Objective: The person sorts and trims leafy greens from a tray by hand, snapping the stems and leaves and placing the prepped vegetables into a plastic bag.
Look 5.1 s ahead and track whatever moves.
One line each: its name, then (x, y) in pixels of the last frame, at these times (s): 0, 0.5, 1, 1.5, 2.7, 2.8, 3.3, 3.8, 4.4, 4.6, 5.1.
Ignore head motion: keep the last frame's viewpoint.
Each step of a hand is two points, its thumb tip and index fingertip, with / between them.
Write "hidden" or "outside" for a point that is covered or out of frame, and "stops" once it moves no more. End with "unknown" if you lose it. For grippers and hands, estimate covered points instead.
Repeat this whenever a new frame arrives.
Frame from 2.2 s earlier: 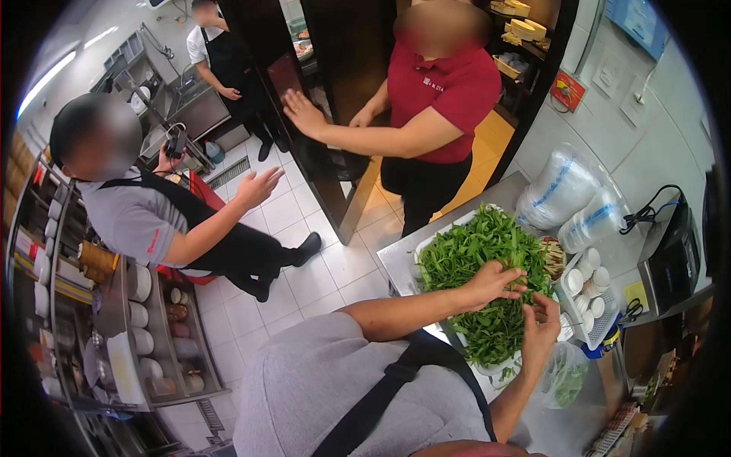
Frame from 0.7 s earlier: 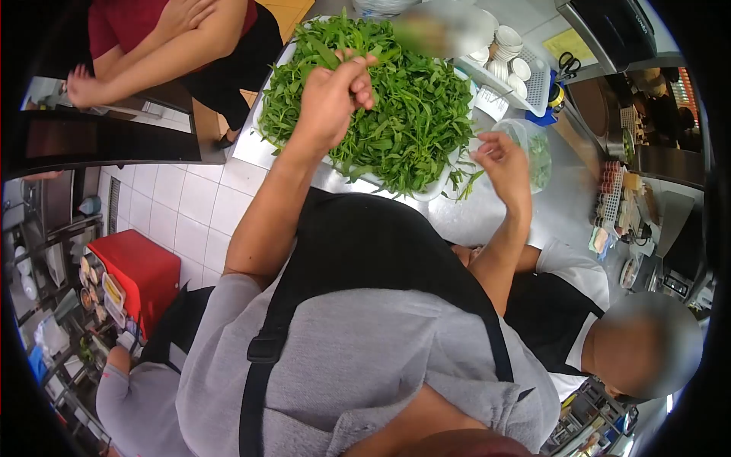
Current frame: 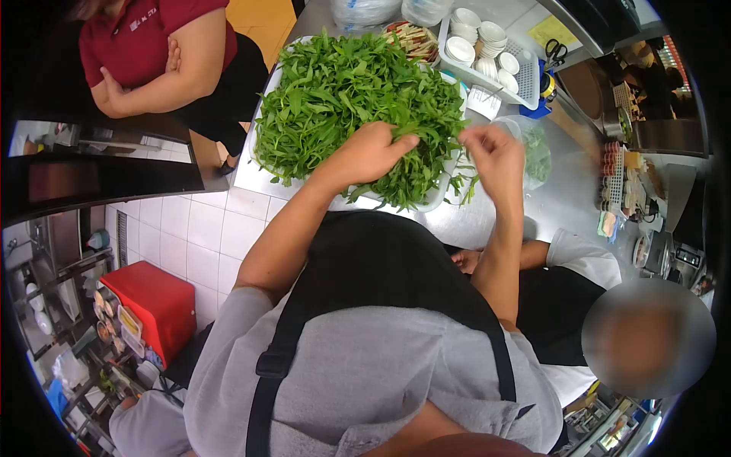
bunch of leafy green stems: (402, 133) (392, 129) (369, 116) (354, 104) (365, 103) (369, 98) (404, 120) (360, 101) (365, 104) (370, 102) (367, 76)
left hand: (411, 142)/(408, 142) (409, 127)/(420, 144) (388, 110)/(404, 126) (368, 95)/(378, 112) (383, 106)/(394, 108) (383, 108)/(391, 107) (425, 141)/(424, 127) (377, 96)/(394, 94) (382, 111)/(388, 96) (393, 116)/(398, 94) (384, 80)/(391, 76)
right hand: (463, 143)/(462, 137) (470, 159)/(470, 161) (444, 161)/(453, 162) (447, 152)/(447, 142) (455, 158)/(454, 154) (461, 152)/(461, 147) (441, 94)/(436, 87) (424, 131)/(420, 130) (421, 125)/(422, 121) (417, 118)/(418, 112) (429, 90)/(420, 92)

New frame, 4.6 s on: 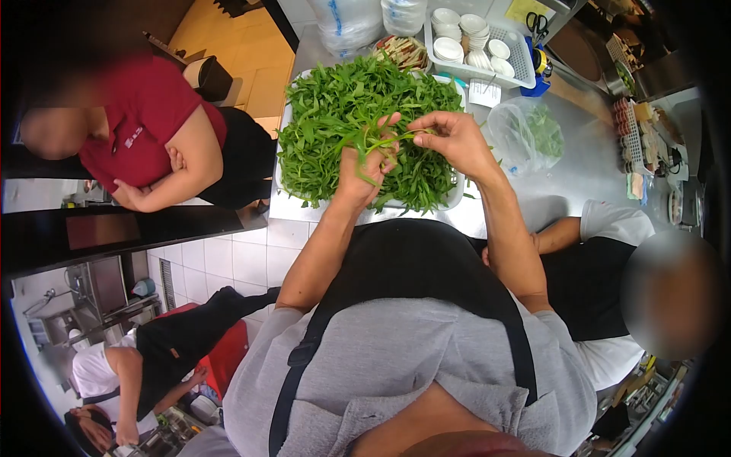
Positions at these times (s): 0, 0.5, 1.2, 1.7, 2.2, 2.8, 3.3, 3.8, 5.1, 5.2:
clear plastic bag: (527, 135) (527, 135) (527, 135) (527, 135) (550, 125) (548, 121) (540, 124) stops
bunch of leafy green stems: (365, 137) (359, 117) (409, 84) (541, 130) (543, 103) (537, 115) (540, 123) stops
left hand: (392, 142)/(392, 119) (375, 111)/(381, 103) (424, 88)/(427, 87) (516, 140)/(527, 126) (530, 91)/(534, 82) (530, 93)/(538, 85) (443, 180)/(446, 165) (418, 180)/(419, 169) (389, 115)/(394, 100) (385, 111)/(390, 102)
right hand: (415, 138)/(415, 131) (420, 107)/(413, 110) (488, 126)/(484, 121) (542, 138)/(529, 131) (537, 110)/(539, 99) (543, 127)/(547, 121) (463, 141)/(466, 130) (469, 106)/(465, 104) (429, 112)/(425, 115) (432, 107)/(429, 108)

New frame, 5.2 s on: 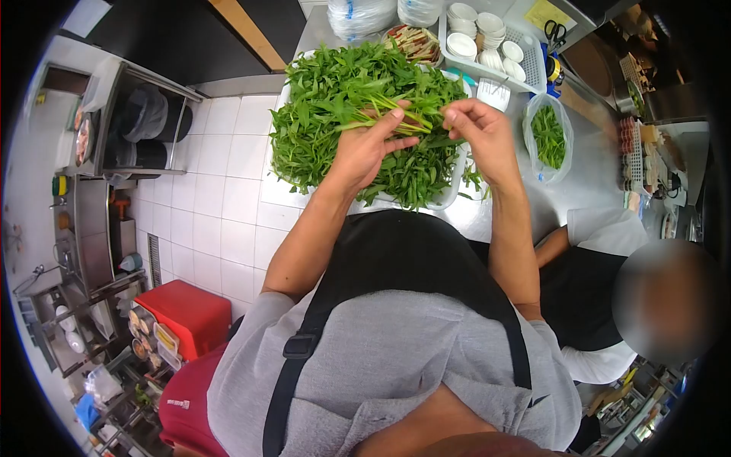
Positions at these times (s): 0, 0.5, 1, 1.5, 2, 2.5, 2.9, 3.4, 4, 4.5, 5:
clear plastic bag: (547, 138) (547, 138) (547, 138) (547, 138) (547, 138) (561, 141) (564, 148) (550, 148) (543, 149) stops
small bunch of leafy green stems: (386, 113) (385, 118) (386, 117) (395, 116) (503, 68) (547, 130) (548, 134) (549, 142) hidden hidden hidden
single leafy green sprig: hidden hidden hidden hidden hidden hidden hidden hidden hidden (408, 106) (536, 140)
left hand: (396, 110)/(401, 99) (397, 116)/(409, 113) (390, 125)/(406, 108) (380, 118)/(401, 108) (455, 100)/(452, 77) (542, 113)/(545, 112) (560, 130)/(564, 117) (511, 137)/(528, 118) (358, 137)/(359, 127) (337, 131)/(338, 123) (404, 131)/(406, 121)
right hand: (449, 112)/(444, 112) (424, 129)/(427, 116) (417, 138)/(421, 129) (421, 129)/(423, 129) (508, 103)/(503, 93) (548, 144)/(549, 138) (547, 126)/(547, 123) (541, 151)/(552, 140) (436, 151)/(438, 143) (438, 104)/(435, 97) (545, 150)/(540, 143)

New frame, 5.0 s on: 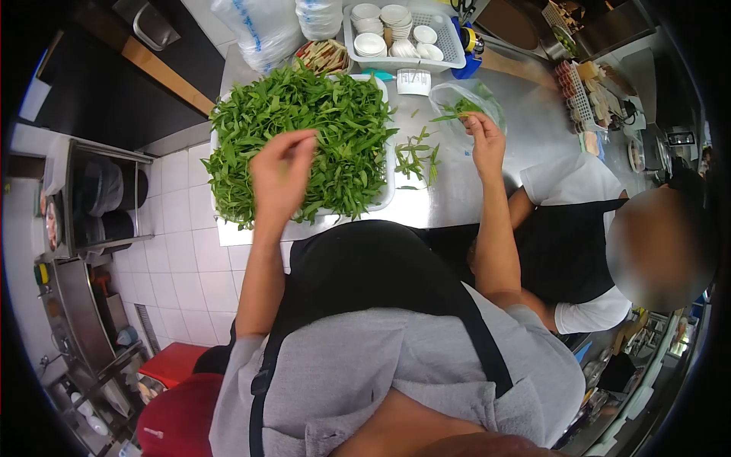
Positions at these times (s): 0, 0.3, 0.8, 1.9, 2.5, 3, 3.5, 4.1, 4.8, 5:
large bunch of leafy green stems: hidden hidden hidden hidden (367, 134) (288, 118) (279, 118) (298, 118) (267, 144) (303, 151)
left hand: (312, 142)/(313, 133) (449, 101)/(438, 76) (432, 80)/(432, 64) (316, 161)/(310, 148) (315, 175)/(311, 165) (310, 165)/(309, 163) (290, 156)/(288, 146) (304, 136)/(320, 134) (282, 150)/(290, 141) (320, 159)/(328, 152)
right hand: (471, 117)/(465, 112) (480, 114)/(483, 113) (473, 121)/(473, 108) (379, 117)/(378, 105) (378, 151)/(374, 129) (326, 144)/(330, 118) (318, 113)/(315, 103) (341, 119)/(338, 111) (358, 114)/(358, 114) (340, 134)/(342, 130)

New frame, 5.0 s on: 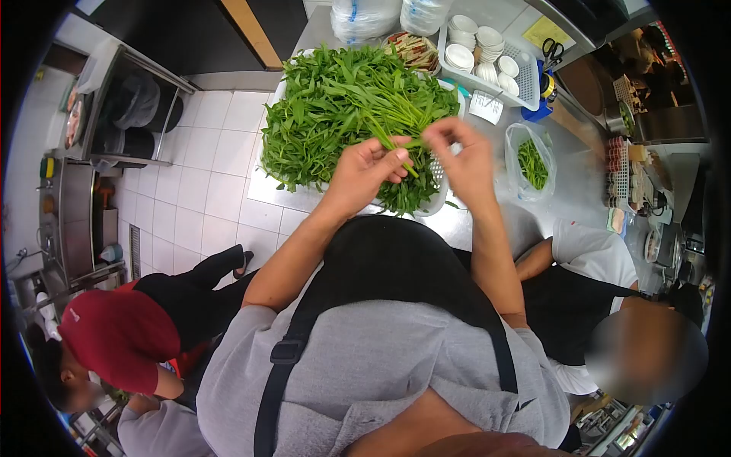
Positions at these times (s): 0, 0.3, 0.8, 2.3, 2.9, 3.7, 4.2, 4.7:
large bunch of leafy green stems: (384, 137) (367, 134) (353, 126) (339, 110) (379, 110) (323, 110) (364, 110) (358, 114)
left hand: (399, 151)/(406, 146) (373, 134)/(387, 140) (355, 131)/(372, 130) (343, 114)/(357, 125) (392, 122)/(397, 126) (341, 115)/(350, 128) (390, 115)/(400, 122) (375, 122)/(387, 128)
right hand: (427, 135)/(429, 132) (429, 126)/(431, 117) (416, 134)/(416, 124) (440, 109)/(440, 112) (416, 146)/(416, 137) (441, 111)/(444, 113) (416, 140)/(419, 133) (401, 134)/(404, 130)

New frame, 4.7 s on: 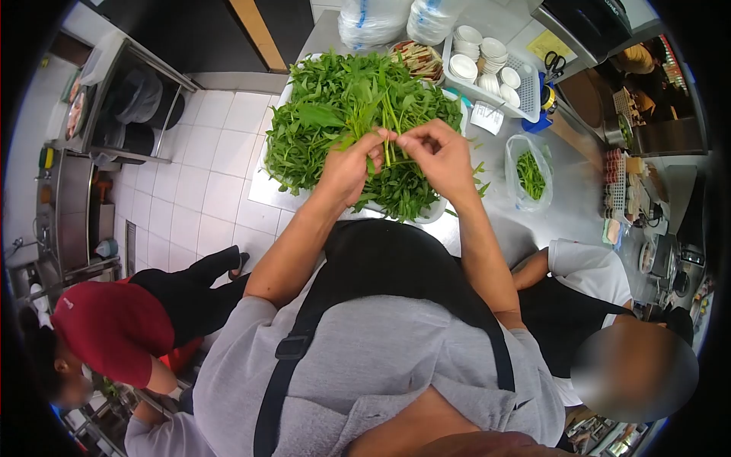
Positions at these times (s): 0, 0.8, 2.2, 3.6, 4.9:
large bunch of leafy green stems: (365, 121) (372, 121) (367, 108) (329, 112) (449, 120)
left hand: (381, 130)/(393, 136) (392, 128)/(389, 133) (388, 122)/(398, 119) (354, 116)/(359, 121) (468, 148)/(471, 139)
right hand: (406, 142)/(409, 139) (415, 143)/(418, 146) (447, 133)/(443, 135) (427, 133)/(431, 134) (457, 156)/(460, 134)

